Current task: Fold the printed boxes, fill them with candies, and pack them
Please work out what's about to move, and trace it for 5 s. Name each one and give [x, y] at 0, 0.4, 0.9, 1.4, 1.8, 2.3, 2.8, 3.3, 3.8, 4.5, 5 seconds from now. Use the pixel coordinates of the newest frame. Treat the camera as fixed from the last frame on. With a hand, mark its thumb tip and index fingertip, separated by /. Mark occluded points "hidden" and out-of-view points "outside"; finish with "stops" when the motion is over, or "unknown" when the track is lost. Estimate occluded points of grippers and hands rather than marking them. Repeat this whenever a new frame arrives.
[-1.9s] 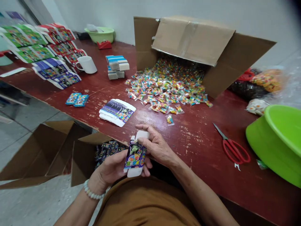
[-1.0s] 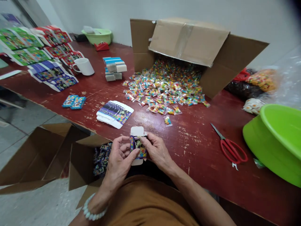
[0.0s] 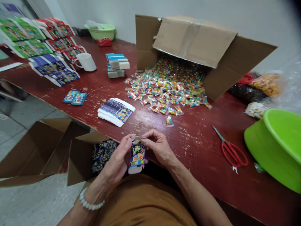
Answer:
purple printed candy box: [137, 154] [132, 158] [133, 158] [132, 158] [134, 156] [135, 160] [135, 172] [118, 174] [130, 162] [127, 161] [128, 166]
small clear candy packet: [169, 121] [169, 121] [169, 121] [169, 121] [169, 121] [169, 121] [170, 119] [136, 156] [134, 150] hidden hidden
left hand: [136, 138]/[136, 136] [133, 136]/[138, 138] [132, 138]/[138, 134] [131, 141]/[135, 132] [132, 137]/[140, 132] [132, 141]/[139, 132] [133, 156]/[136, 151] [122, 176]/[126, 168] [131, 167]/[138, 153] [131, 149]/[134, 149] [128, 142]/[139, 143]
right hand: [140, 140]/[143, 140] [137, 144]/[138, 144] [133, 142]/[137, 145] [133, 143]/[137, 146] [138, 142]/[139, 146] [139, 147]/[139, 151] [166, 121]/[168, 118] [141, 151]/[135, 150] [136, 148]/[136, 146] [133, 151]/[135, 143] [131, 156]/[131, 160]

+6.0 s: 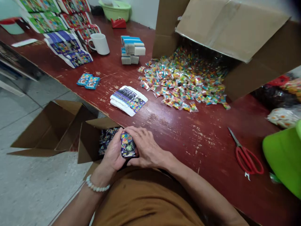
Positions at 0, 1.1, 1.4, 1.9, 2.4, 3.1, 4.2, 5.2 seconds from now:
purple printed candy box: [136, 104] [139, 114] [142, 146] [141, 136] [144, 142] [139, 146] [137, 152] [132, 151]
left hand: [125, 130]/[132, 128] [117, 124]/[114, 116] [147, 146]/[155, 144] [151, 136]/[147, 133] [145, 135]/[139, 130] [140, 129]/[145, 129] [140, 135]/[140, 130] [138, 151]/[139, 143]
right hand: [129, 162]/[125, 130] [148, 103]/[149, 105] [149, 125]/[148, 124] [146, 128]/[148, 129] [146, 128]/[147, 129] [143, 132]/[144, 137] [142, 134]/[142, 134] [143, 136]/[143, 134]

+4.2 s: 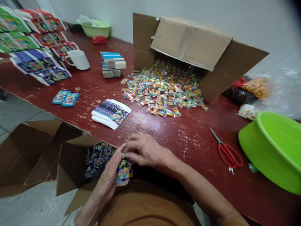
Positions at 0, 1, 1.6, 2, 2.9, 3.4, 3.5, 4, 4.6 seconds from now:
purple printed candy box: [123, 171] [118, 171] [120, 170] [121, 168] [123, 169] [108, 165] [101, 164] hidden hidden
purple printed candy box: [119, 116] [119, 116] [119, 116] [119, 116] [119, 116] [119, 116] [119, 116] [121, 120] [123, 160]
left hand: [124, 151]/[126, 144] [124, 169]/[125, 159] [122, 157]/[128, 155] [122, 152]/[129, 155] [117, 148]/[134, 146] [105, 146]/[115, 146] [92, 147]/[102, 147] [92, 145]/[87, 136] [132, 161]/[133, 161]
right hand: [127, 150]/[127, 150] [128, 152]/[128, 150] [130, 149]/[130, 142] [128, 154]/[129, 140] [122, 155]/[125, 157] [121, 137]/[120, 132] [124, 119]/[125, 113] [129, 113]/[132, 114] [126, 151]/[128, 134]

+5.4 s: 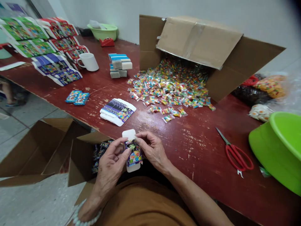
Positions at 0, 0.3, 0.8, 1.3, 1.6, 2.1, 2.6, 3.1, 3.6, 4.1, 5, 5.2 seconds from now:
purple printed candy box: [133, 153] [133, 159] [130, 159] [128, 157] [127, 158] [123, 175] [122, 162] [125, 161] [126, 167] [124, 165] hidden hidden
purple printed candy box: [124, 114] [124, 114] [124, 114] [124, 114] [124, 114] [124, 114] [124, 114] [124, 114] [124, 114] [124, 114] [125, 114] [124, 146]
left hand: [135, 150]/[127, 139] [134, 148]/[131, 146] [130, 140]/[137, 139] [125, 141]/[138, 149] [127, 141]/[136, 140] [123, 171]/[120, 168] [127, 161]/[128, 151] [128, 147]/[134, 146] [128, 143]/[136, 142] [126, 143]/[134, 139] [101, 143]/[95, 135] [117, 147]/[124, 143]
right hand: [135, 140]/[135, 139] [135, 146]/[137, 137] [133, 145]/[134, 149] [131, 143]/[132, 145] [130, 151]/[131, 156] [150, 113]/[149, 111] [148, 123]/[146, 121] [136, 144]/[135, 144] [133, 155]/[129, 157] [128, 156]/[130, 158] [133, 110]/[135, 110] [132, 127]/[134, 126]

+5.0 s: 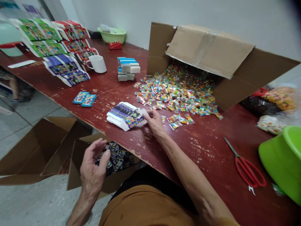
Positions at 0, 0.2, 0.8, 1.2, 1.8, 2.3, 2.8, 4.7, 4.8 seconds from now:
purple printed candy box: [134, 119] [136, 155] [137, 163] [142, 159] [153, 185] [142, 178] [144, 176] [134, 186] [130, 188]
left hand: [109, 148]/[103, 140] [128, 155]/[133, 150] [148, 161]/[145, 160] [144, 161]/[132, 144] [155, 168]/[150, 157] [140, 154]/[155, 157] [140, 155]/[151, 176] [135, 180]/[134, 171] [131, 186]/[132, 174]
right hand: [141, 115]/[143, 115] [143, 135]/[144, 133] [143, 153]/[142, 150] [145, 149]/[146, 143] [160, 165]/[163, 162] [150, 162]/[147, 161] [146, 159]/[146, 159] [161, 122]/[160, 117] [163, 119]/[162, 115]

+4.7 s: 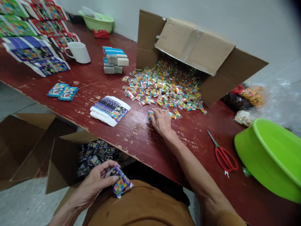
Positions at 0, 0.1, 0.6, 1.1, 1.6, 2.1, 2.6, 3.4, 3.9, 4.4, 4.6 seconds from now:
purple printed candy box: [119, 182] [115, 184] [115, 167] [117, 168] [117, 173] [116, 173] [114, 173] hidden hidden hidden hidden
purple printed candy box: [118, 113] [118, 113] [118, 113] [118, 113] [118, 113] [118, 113] [118, 113] [117, 115] [121, 163] [123, 148] [128, 151]
small clear candy packet: [151, 115] [151, 114] [125, 146] [120, 155] hidden hidden hidden hidden hidden hidden hidden
left hand: [121, 176]/[121, 167] [116, 182]/[118, 171] [121, 165]/[121, 155] [117, 150]/[126, 152] [114, 148]/[127, 145] [116, 149]/[130, 145] [118, 150]/[124, 144] [99, 146]/[96, 140] [127, 162]/[137, 157] [135, 150]/[130, 146] [132, 153]/[116, 138]
right hand: [150, 117]/[149, 112] [151, 114]/[150, 110] [124, 145]/[127, 139] unknown

